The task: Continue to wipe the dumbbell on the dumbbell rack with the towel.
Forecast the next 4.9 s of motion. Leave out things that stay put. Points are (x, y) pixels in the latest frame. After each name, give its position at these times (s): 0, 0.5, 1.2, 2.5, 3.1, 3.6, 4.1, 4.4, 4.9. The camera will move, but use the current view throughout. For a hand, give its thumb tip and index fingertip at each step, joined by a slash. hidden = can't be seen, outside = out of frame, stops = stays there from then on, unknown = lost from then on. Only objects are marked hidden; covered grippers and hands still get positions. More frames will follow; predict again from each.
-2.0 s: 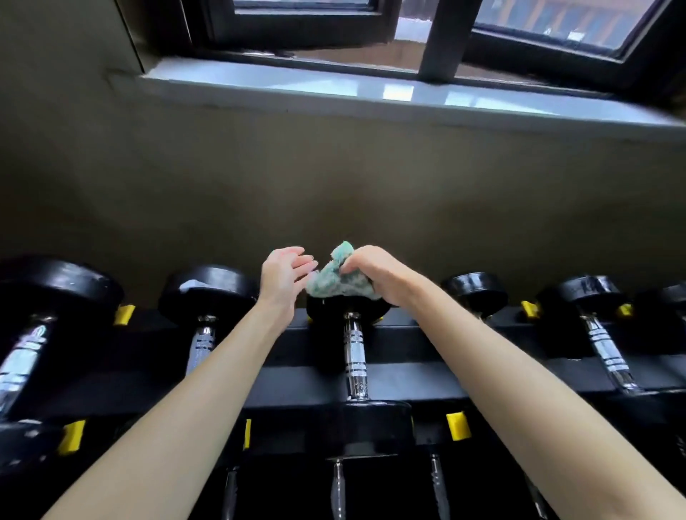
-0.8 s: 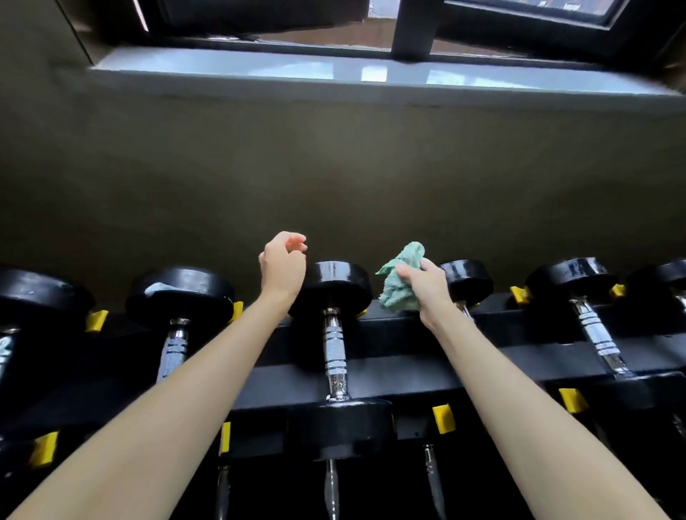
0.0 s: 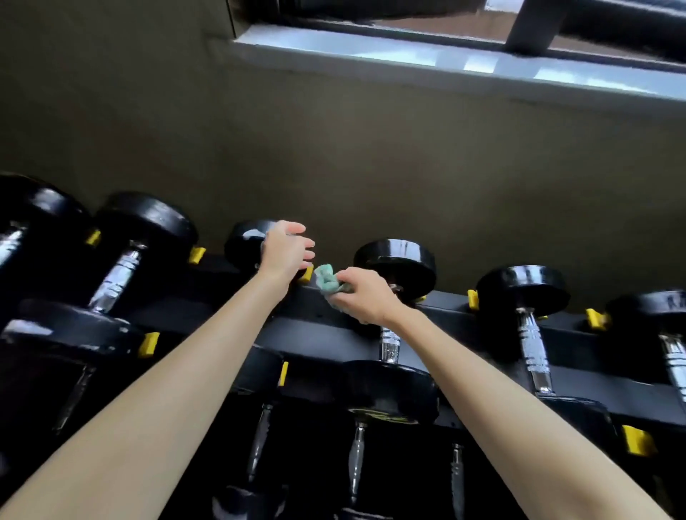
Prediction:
green and white patterned towel: (328, 281) (258, 260) (215, 313) (208, 371) (301, 352) (292, 375) (290, 385) (279, 358) (203, 325)
left hand: (297, 241)/(303, 228) (188, 260)/(202, 249) (199, 276)/(215, 273) (155, 307)/(182, 302) (207, 350)/(243, 326) (207, 332)/(230, 344) (221, 327)/(236, 344) (189, 312)/(224, 304) (131, 302)/(160, 289)
right hand: (329, 295)/(338, 295) (267, 271)/(262, 260) (229, 323)/(218, 316) (206, 387)/(212, 396) (313, 365)/(313, 347) (296, 379)/(288, 360) (294, 388)/(289, 366) (282, 358)/(284, 339) (210, 317)/(208, 321)

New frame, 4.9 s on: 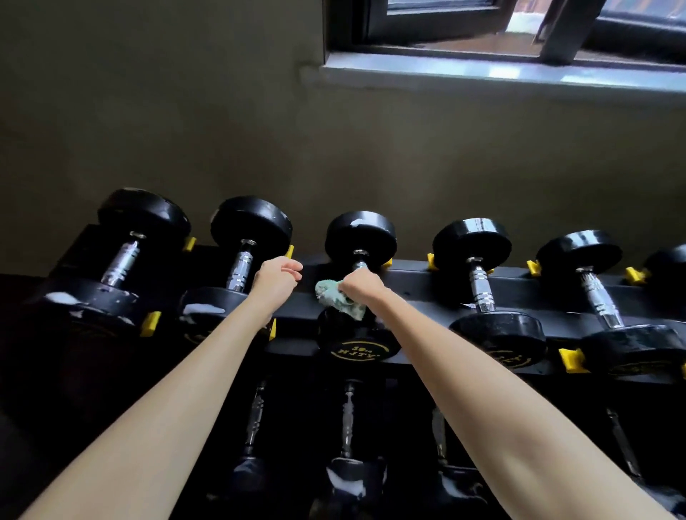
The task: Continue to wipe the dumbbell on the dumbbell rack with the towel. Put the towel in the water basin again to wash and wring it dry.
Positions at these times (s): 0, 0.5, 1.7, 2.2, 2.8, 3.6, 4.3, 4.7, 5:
green and white patterned towel: (338, 298) (346, 283) (398, 253) (361, 203) (384, 254) hidden hidden hidden hidden
left hand: (282, 281)/(303, 270) (288, 271)/(304, 259) (337, 245)/(340, 222) (322, 248)/(337, 218) (332, 217)/(345, 200) unknown
right hand: (342, 291)/(342, 295) (352, 277)/(342, 277) (396, 257)/(399, 247) (366, 216)/(363, 200) (396, 259)/(386, 250) unknown

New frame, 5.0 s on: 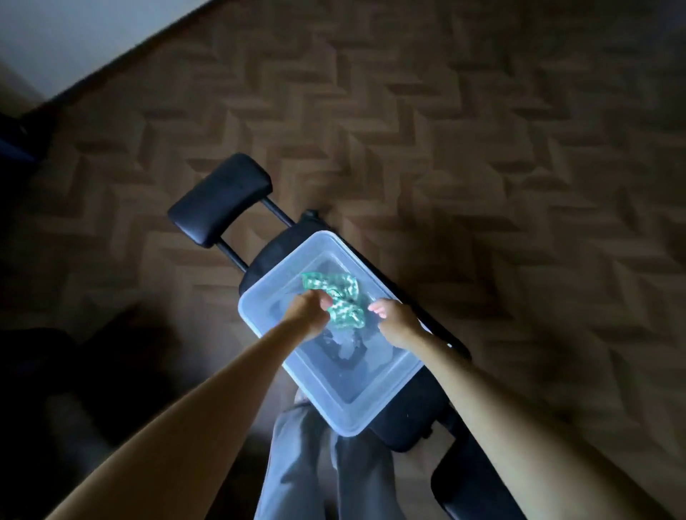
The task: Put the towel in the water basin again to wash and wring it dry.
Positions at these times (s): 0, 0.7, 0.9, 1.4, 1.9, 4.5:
green and white patterned towel: (339, 299) (321, 303) (325, 300) (333, 325) (340, 348) (332, 320)
left hand: (318, 311)/(328, 303) (318, 288)/(310, 293) (310, 312)/(322, 300) (317, 303)/(315, 300) (321, 323)/(325, 319) (326, 301)/(326, 305)
right hand: (386, 322)/(370, 307) (329, 342)/(330, 319) (344, 324)/(343, 320) (365, 321)/(367, 328) (359, 336)/(358, 318) (339, 308)/(329, 307)

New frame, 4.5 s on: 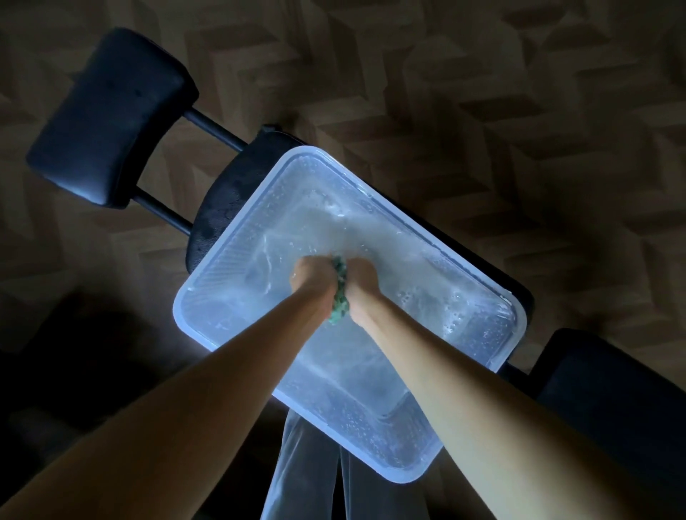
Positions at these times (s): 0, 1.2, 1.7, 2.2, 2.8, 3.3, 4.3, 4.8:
green and white patterned towel: (339, 289) (353, 304) (353, 304) (357, 291) (345, 285) (358, 280) hidden hidden
left hand: (325, 262)/(325, 266) (304, 281)/(318, 249) (333, 320)/(357, 292) (353, 299)/(355, 291) (328, 295)/(336, 267) (361, 292)/(348, 271) (341, 291)/(342, 291) (328, 324)/(323, 317)
right hand: (346, 269)/(333, 273) (405, 294)/(393, 269) (375, 324)/(361, 314) (314, 340)/(315, 269) (341, 320)/(348, 271) (326, 326)/(334, 312) (333, 299)/(339, 276) (331, 296)/(337, 285)

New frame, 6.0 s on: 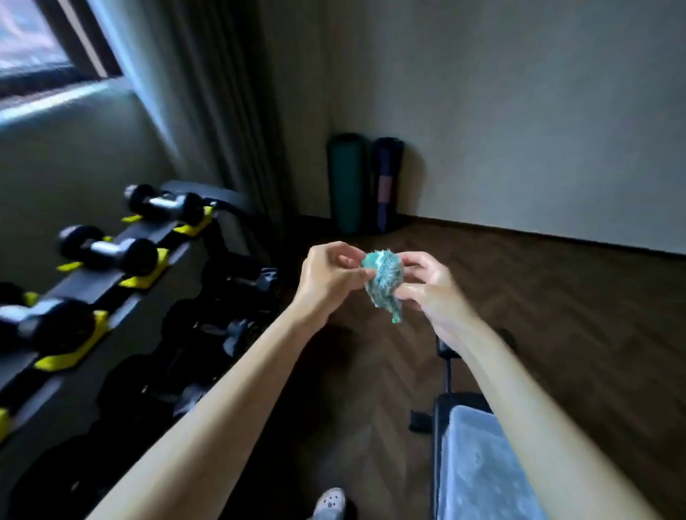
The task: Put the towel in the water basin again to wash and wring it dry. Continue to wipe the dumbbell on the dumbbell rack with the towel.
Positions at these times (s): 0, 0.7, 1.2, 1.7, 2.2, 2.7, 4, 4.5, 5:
green and white patterned towel: (383, 281) outside hidden hidden outside outside outside outside outside
left hand: (381, 276)/(373, 266) outside unknown
right hand: (391, 296)/(387, 264) outside unknown

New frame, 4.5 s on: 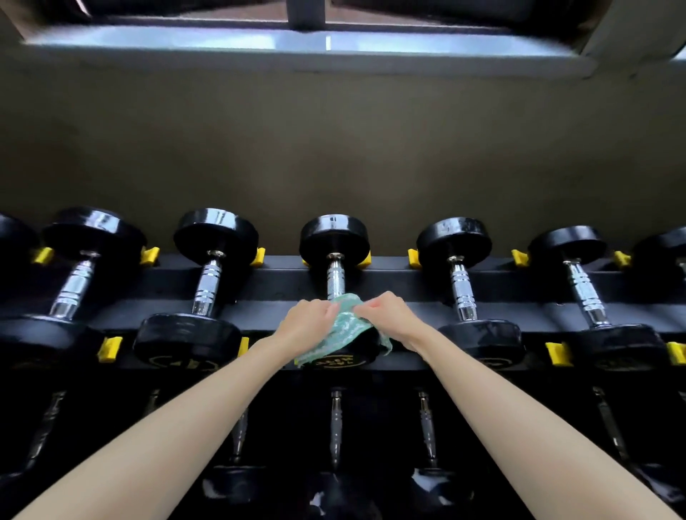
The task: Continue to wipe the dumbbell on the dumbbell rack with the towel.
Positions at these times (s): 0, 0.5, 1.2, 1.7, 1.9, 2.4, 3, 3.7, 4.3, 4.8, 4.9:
green and white patterned towel: (343, 329) (338, 250) (339, 249) (348, 249) (353, 243) (207, 285) (177, 342) (194, 333) (171, 336) (188, 347) (192, 348)
left hand: (324, 306)/(319, 320) (320, 193)/(317, 191) (303, 230)/(313, 238) (347, 230)/(341, 231) (341, 247)/(339, 247) (178, 213)/(160, 241) (145, 314)/(166, 327) (228, 337)/(225, 342) (140, 330)/(139, 309) (153, 309)/(184, 331) (171, 310)/(192, 332)
right hand: (357, 314)/(377, 320) (366, 201)/(373, 201) (324, 213)/(317, 218) (363, 233)/(356, 238) (369, 256)/(365, 259) (249, 251)/(253, 278) (167, 311)/(165, 331) (234, 350)/(221, 338) (167, 327)/(172, 300) (188, 305)/(179, 324) (205, 315)/(187, 322)

